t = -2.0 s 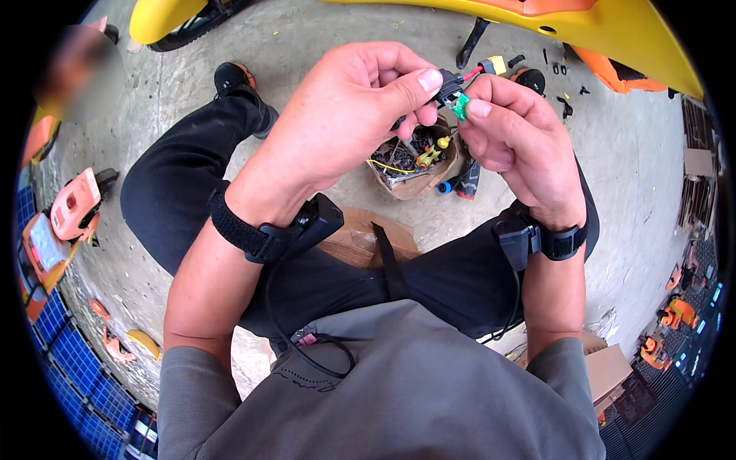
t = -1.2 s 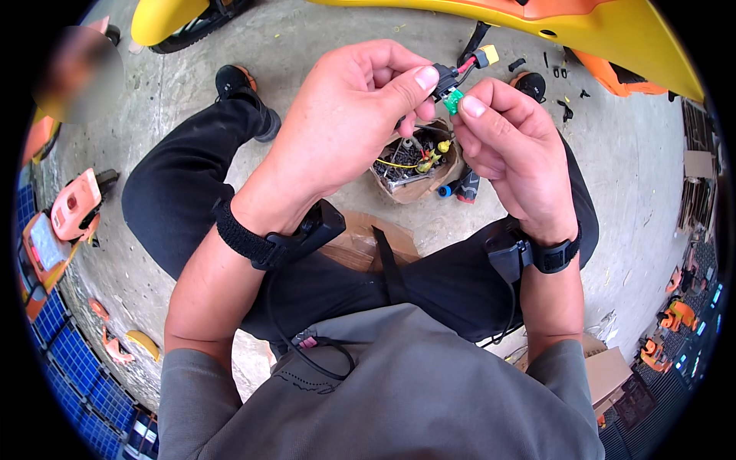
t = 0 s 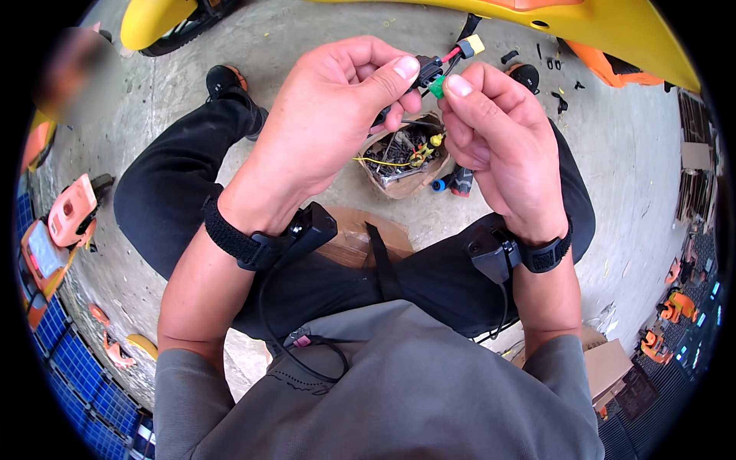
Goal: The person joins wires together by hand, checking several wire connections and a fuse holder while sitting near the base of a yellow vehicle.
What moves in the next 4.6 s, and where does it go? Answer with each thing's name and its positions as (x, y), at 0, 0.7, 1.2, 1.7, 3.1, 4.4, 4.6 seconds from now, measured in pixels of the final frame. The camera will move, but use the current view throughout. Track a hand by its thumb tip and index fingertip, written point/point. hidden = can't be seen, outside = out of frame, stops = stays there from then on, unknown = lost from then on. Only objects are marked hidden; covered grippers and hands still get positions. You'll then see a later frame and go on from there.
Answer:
black wire harness with fuse holder and yellow connector: (423, 71) (425, 73) (402, 64) (364, 70) (390, 63) (371, 44) (369, 44)
green blade fuse: (437, 86) (435, 85) (430, 47) (386, 43) (478, 9) hidden hidden
left hand: (415, 63)/(429, 71) (418, 66)/(431, 72) (399, 34)/(425, 51) (365, 26)/(401, 56) (376, 74)/(381, 70) (363, 52)/(361, 47) (362, 50)/(362, 47)
right hand: (458, 80)/(461, 112) (455, 80)/(448, 102) (484, 54)/(467, 95) (483, 54)/(461, 41) (553, 57)/(534, 46) (420, 153)/(423, 154) (436, 145)/(437, 142)

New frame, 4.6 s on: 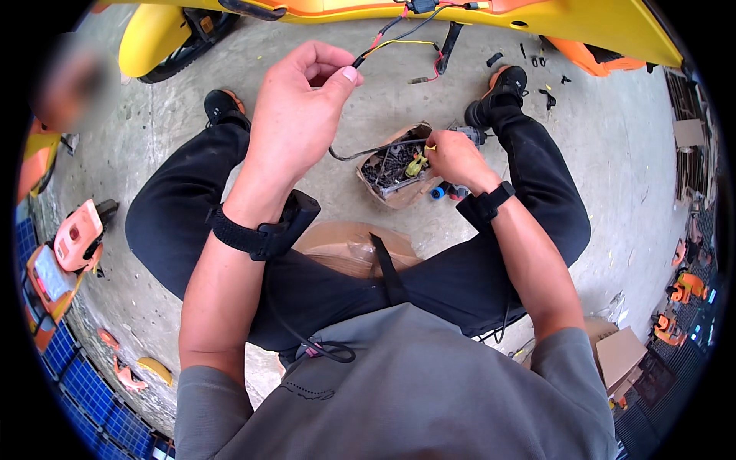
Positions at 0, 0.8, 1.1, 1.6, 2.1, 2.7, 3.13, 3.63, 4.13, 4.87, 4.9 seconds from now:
black wire harness with fuse holder and yellow connector: (358, 62) (358, 66) (359, 71) (380, 87) (388, 98) (365, 77) (354, 67) stops
green blade fuse: hidden outside outside (426, 17) (441, 33) (408, 9) (397, 13) (400, 13) (406, 14) stops
left hand: (352, 70)/(351, 67) (354, 74)/(353, 68) (359, 78)/(357, 73) (378, 95)/(376, 89) (385, 106)/(385, 99) (364, 83)/(365, 72) (351, 74)/(353, 63) stops
right hand: (429, 153)/(431, 150) (461, 104)/(463, 107) (450, 103)/(449, 97) (452, 96)/(456, 71) (450, 96)/(451, 77) (430, 120)/(430, 118) (425, 131)/(419, 134) (428, 131)/(414, 138) (429, 131)/(412, 138) (425, 142)/(410, 138) (425, 143)/(410, 139)

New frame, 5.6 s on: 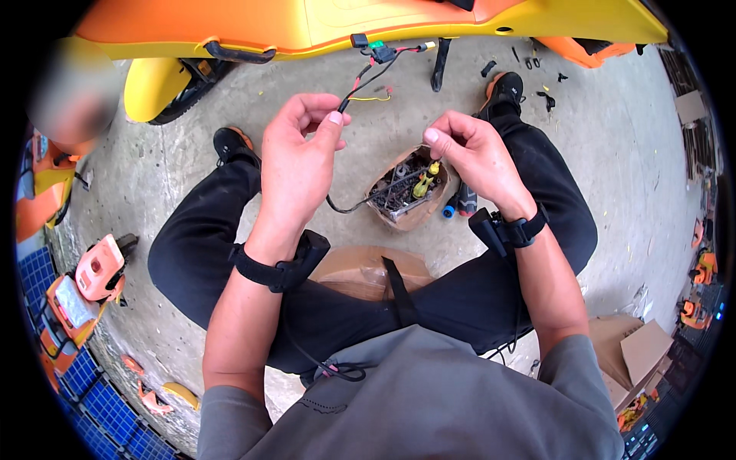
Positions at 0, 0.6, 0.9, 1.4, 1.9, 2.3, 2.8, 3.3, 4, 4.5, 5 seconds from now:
black wire harness with fuse holder and yellow connector: (343, 107) (343, 107) (344, 108) (346, 109) (357, 115) (356, 115) (347, 119) (353, 117) (352, 123) (425, 101) (380, 125)
green blade fuse: (376, 45) (378, 45) (381, 46) (385, 47) (401, 57) (395, 55) (384, 52) (357, 55) hidden hidden hidden
left hand: (337, 114)/(339, 102) (339, 114)/(341, 104) (339, 115)/(341, 105) (342, 117)/(345, 108) (351, 122)/(354, 115) (351, 121)/(354, 115) (340, 116)/(350, 109) (337, 115)/(344, 102) (341, 122)/(338, 117) (381, 139)/(379, 155) (392, 144)/(399, 139)
right hand: (426, 134)/(428, 141) (423, 141)/(430, 149) (423, 138)/(429, 147) (427, 130)/(430, 139) (428, 130)/(430, 135) (427, 131)/(429, 135) (417, 145)/(417, 149) (376, 230)/(372, 210) (396, 191)/(392, 182) (422, 154)/(416, 147) (410, 181)/(397, 169)

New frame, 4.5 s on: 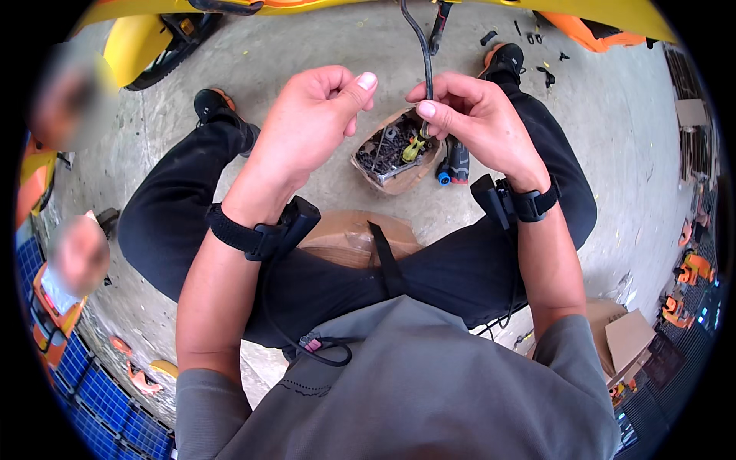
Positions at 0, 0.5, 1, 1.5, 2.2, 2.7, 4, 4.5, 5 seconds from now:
black wire harness with fuse holder and yellow connector: (425, 52) (374, 75) (349, 72) (349, 67) (424, 59) (433, 57) (408, 55) (421, 63) (398, 85)
green blade fuse: hidden hidden hidden hidden hidden hidden outside outside (402, 9)
left hand: (374, 88)/(370, 107) (387, 94)/(394, 91) (364, 79)/(375, 85) (366, 83)/(379, 89) (397, 118)/(396, 123) (318, 36)/(336, 48) (350, 58)/(357, 58) (371, 86)/(385, 75) (379, 93)/(395, 90)
right hand: (420, 107)/(413, 101) (405, 137)/(390, 124) (435, 95)/(437, 101) (414, 102)/(419, 112) (416, 103)/(403, 96) (416, 112)/(405, 109) (415, 131)/(399, 121) (392, 148)/(378, 152) (375, 176)/(372, 177)

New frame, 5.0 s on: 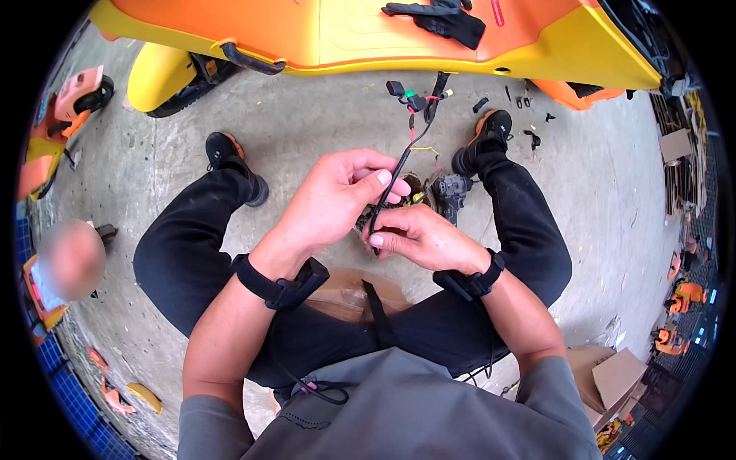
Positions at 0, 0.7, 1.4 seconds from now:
green blade fuse: (409, 94) (421, 94) (427, 94)
left hand: (385, 172)/(398, 169) (392, 179)/(401, 184) (393, 184)/(404, 187)

